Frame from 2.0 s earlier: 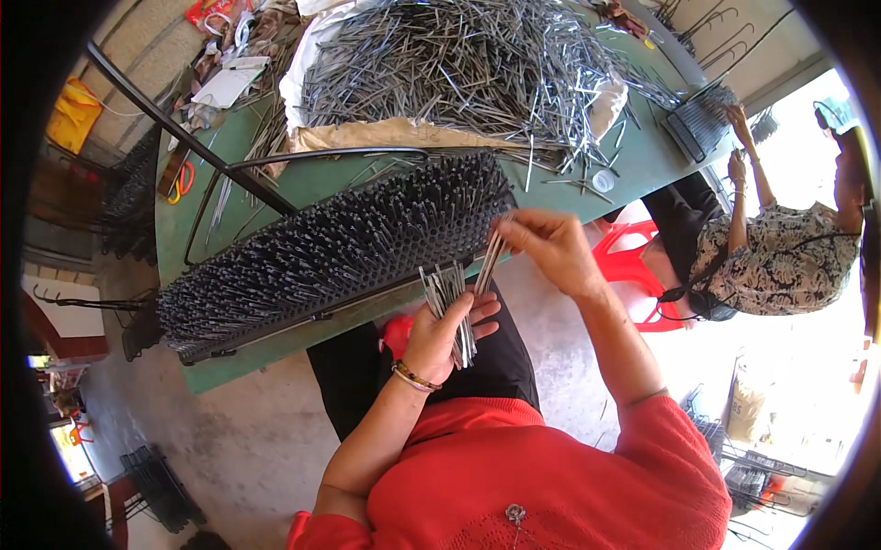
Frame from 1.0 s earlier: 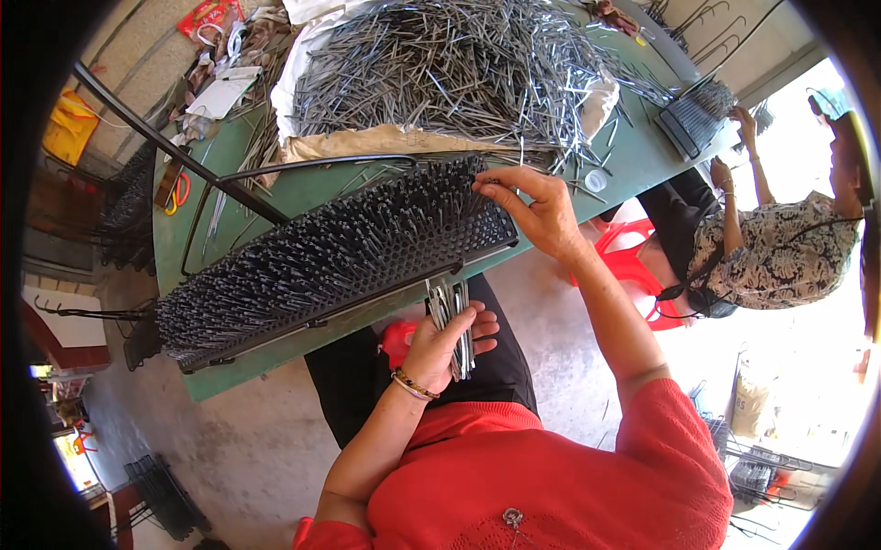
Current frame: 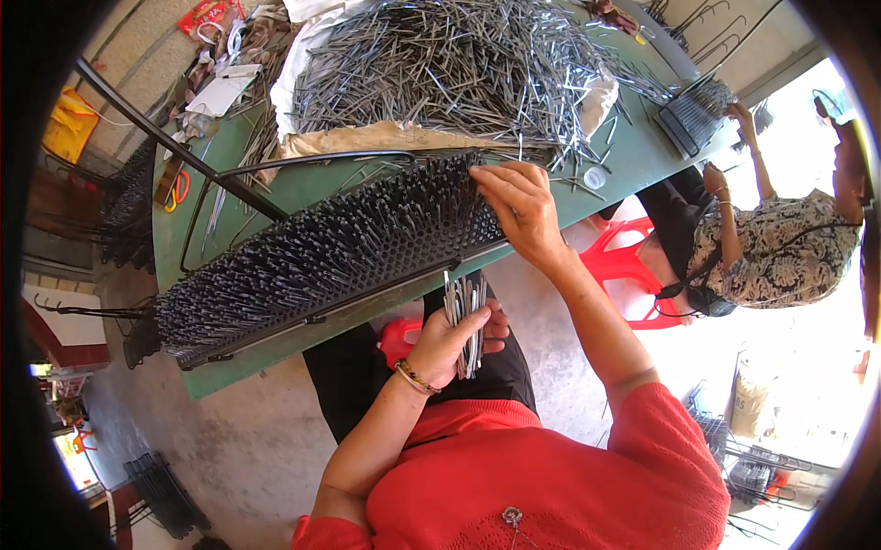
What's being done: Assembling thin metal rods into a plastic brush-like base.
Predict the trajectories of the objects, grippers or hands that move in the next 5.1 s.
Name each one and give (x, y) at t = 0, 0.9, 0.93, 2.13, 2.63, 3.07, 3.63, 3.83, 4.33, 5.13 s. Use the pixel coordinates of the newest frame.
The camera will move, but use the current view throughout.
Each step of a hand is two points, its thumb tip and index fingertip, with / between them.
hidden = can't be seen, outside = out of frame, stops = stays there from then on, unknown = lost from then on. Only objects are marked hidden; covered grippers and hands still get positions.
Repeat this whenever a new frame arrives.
bundle of thin metal rods: (465, 322) (450, 309) (450, 309) (453, 320) (453, 319) (453, 319) (452, 319) (450, 318) (447, 318) (442, 316)
left hand: (484, 312)/(496, 307) (465, 290)/(481, 282) (465, 290)/(482, 283) (471, 301)/(483, 296) unknown
right hand: (485, 195)/(477, 176) (500, 207)/(495, 199) (500, 200)/(496, 190) (428, 218)/(423, 200) (426, 216)/(422, 205) (427, 218)/(420, 206) (433, 215)/(427, 203) (439, 212)/(433, 201) (429, 228)/(421, 208) (445, 225)/(436, 206)

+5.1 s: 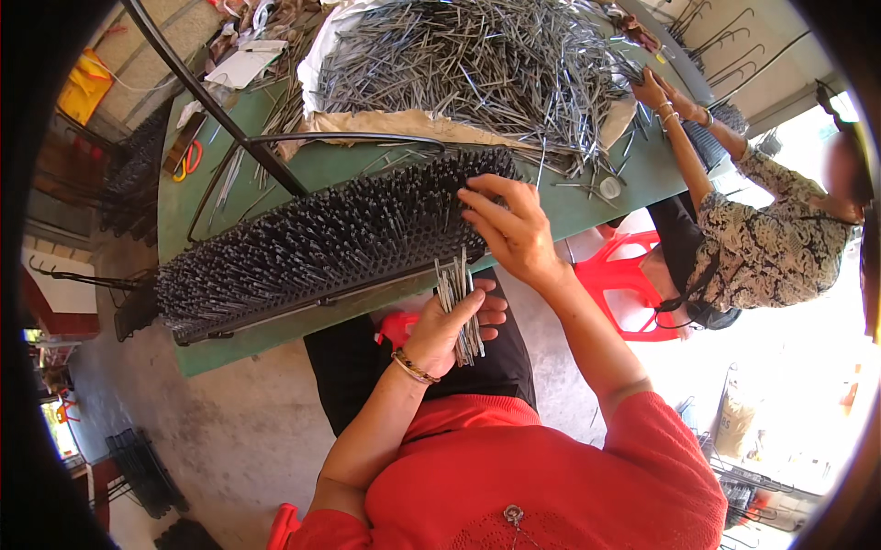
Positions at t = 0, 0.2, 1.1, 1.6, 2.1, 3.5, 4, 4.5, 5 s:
bundle of thin metal rods: (458, 308) (454, 309) (440, 314) (438, 316) (443, 321) (435, 334) stops
left hand: (478, 291)/(491, 286) (475, 292)/(486, 286) (447, 290)/(466, 287) (448, 294)/(467, 291) (455, 300)/(471, 296) (454, 326)/(465, 315) (450, 324)/(462, 308) stops
right hand: (472, 217)/(467, 197) (467, 253)/(466, 239) (418, 208)/(419, 193) (415, 211)/(419, 189) (411, 223)/(412, 207) (457, 275)/(454, 279) (459, 201)/(461, 190) (451, 209)/(452, 198) (436, 219)/(434, 200)

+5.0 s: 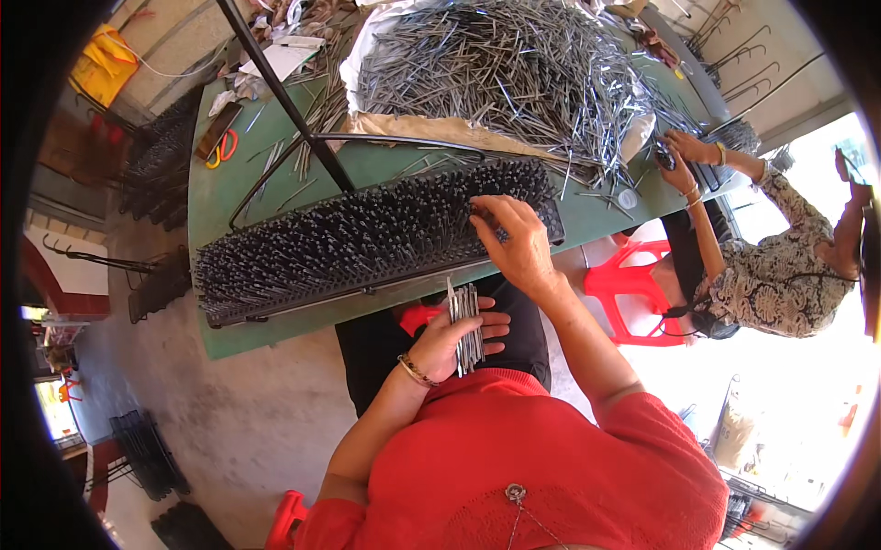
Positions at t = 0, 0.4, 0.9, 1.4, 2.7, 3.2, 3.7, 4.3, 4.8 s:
small pinch of metal rods: hidden hidden hidden hidden hidden hidden (491, 276) (464, 232) hidden
left hand: (479, 315)/(492, 302) (480, 317)/(494, 303) (480, 307)/(497, 292) (479, 303)/(495, 294) (480, 306)/(498, 299) (482, 305)/(500, 294) (477, 294)/(496, 284) (470, 307)/(481, 300) (472, 306)/(481, 300)
right hand: (478, 221)/(478, 203) (482, 225)/(479, 202) (477, 282)/(476, 286) (474, 217)/(473, 200) (465, 234)/(456, 214) (477, 279)/(478, 271) (495, 252)/(491, 252) (474, 220)/(473, 205) (465, 227)/(463, 207)

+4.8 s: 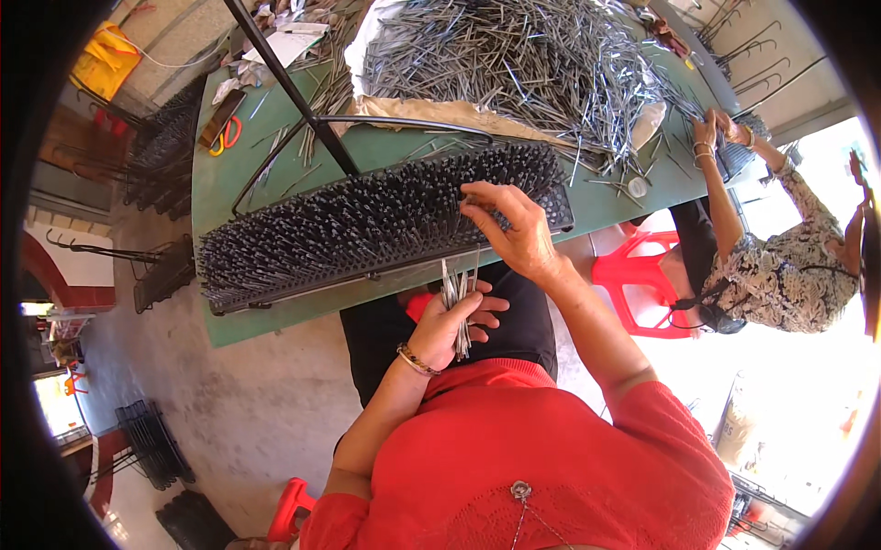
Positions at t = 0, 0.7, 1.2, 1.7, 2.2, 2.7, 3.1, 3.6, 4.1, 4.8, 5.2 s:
bundle of thin metal rods: (457, 311) (460, 311) (460, 308) (458, 307) (467, 306) (471, 302) (478, 298) (485, 285) (482, 302) (482, 300) (480, 291)
small pinch of metal rods: hidden hidden hidden hidden hidden hidden hidden (518, 255) (495, 200) hidden hidden
left hand: (477, 293)/(487, 287) (478, 291)/(489, 287) (477, 290)/(489, 286) (475, 286)/(489, 285) (487, 285)/(503, 283) (482, 287)/(501, 287) (488, 282)/(511, 284) (502, 268)/(518, 266) (499, 285)/(513, 285) (499, 282)/(514, 282) (495, 271)/(515, 272)
right hand: (471, 211)/(468, 191) (469, 218)/(465, 196) (473, 217)/(469, 189) (477, 222)/(471, 202) (510, 217)/(510, 197) (482, 204)/(479, 186) (491, 258)/(488, 253) (533, 225)/(527, 219) (511, 185)/(507, 175) (500, 204)/(497, 183) (511, 230)/(509, 214)

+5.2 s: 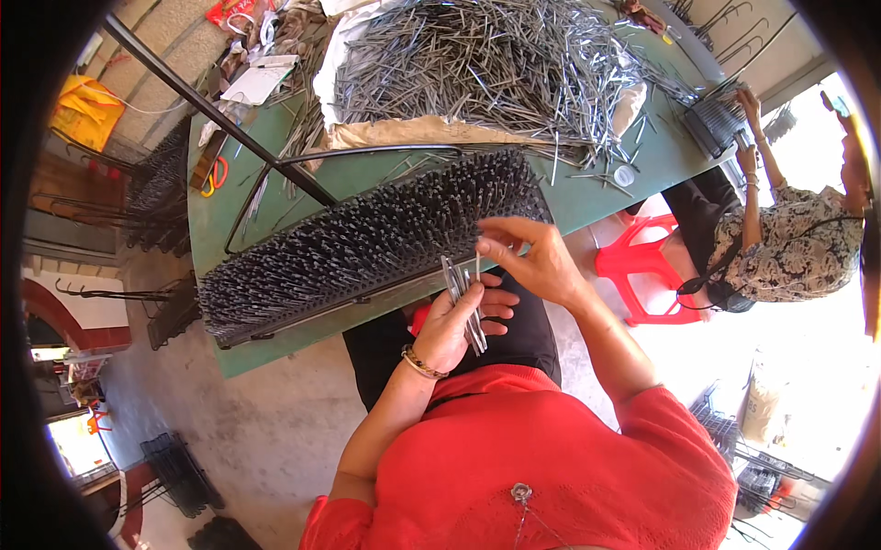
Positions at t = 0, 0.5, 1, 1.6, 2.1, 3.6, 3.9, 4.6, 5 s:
bundle of thin metal rods: (464, 305) (463, 318) (454, 316) (438, 328) (442, 330) (448, 328) (449, 328) (452, 327) (456, 322)
left hand: (476, 284)/(498, 282) (475, 312)/(494, 299) (461, 310)/(482, 304) (445, 315)/(469, 310) (445, 317)/(469, 313) (453, 314)/(478, 305) (451, 314)/(479, 306) (453, 314)/(482, 306) (458, 312)/(486, 311)
right hand: (487, 242)/(484, 226) (474, 214)/(471, 194) (454, 274)/(455, 252) (422, 232)/(419, 224) (406, 258)/(392, 237) (430, 238)/(430, 221) (423, 249)/(422, 233) (419, 257)/(400, 240) (454, 305)/(457, 296)

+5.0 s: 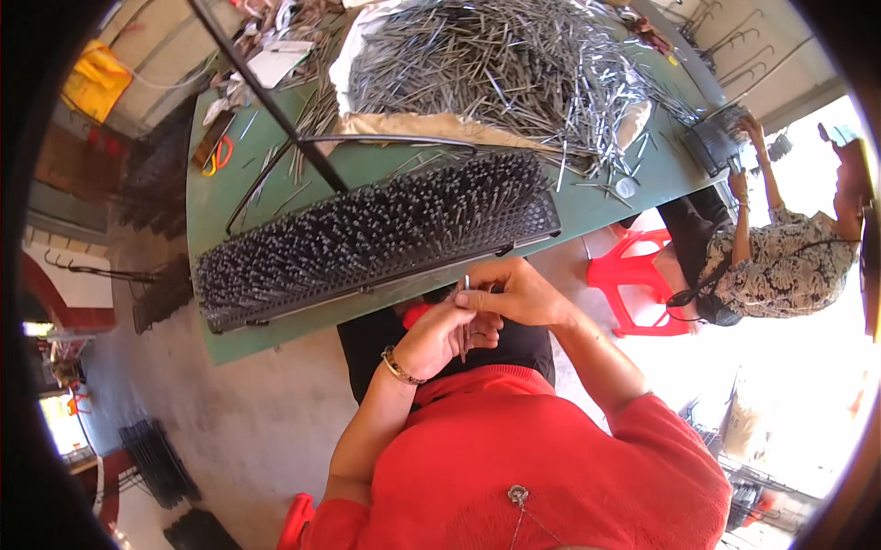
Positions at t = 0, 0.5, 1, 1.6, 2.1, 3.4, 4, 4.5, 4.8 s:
bundle of thin metal rods: (464, 316) (514, 204) hidden hidden hidden hidden hidden hidden hidden
handful of thin metal rods: hidden hidden hidden hidden hidden (441, 93) (433, 97) (418, 33) (436, 51)
left hand: (466, 306)/(492, 307) (496, 312)/(509, 298) (492, 312)/(505, 300) (499, 310)/(511, 299) (442, 86)/(453, 76) (412, 131)/(446, 101) (427, 113)/(435, 102) (432, 34)/(420, 37) (449, 62)/(436, 58)
right hand: (464, 298)/(466, 290) (533, 193)/(531, 184) (513, 209)/(516, 192) (502, 219)/(502, 197) (550, 260)/(552, 246) (515, 279)/(515, 279) stops

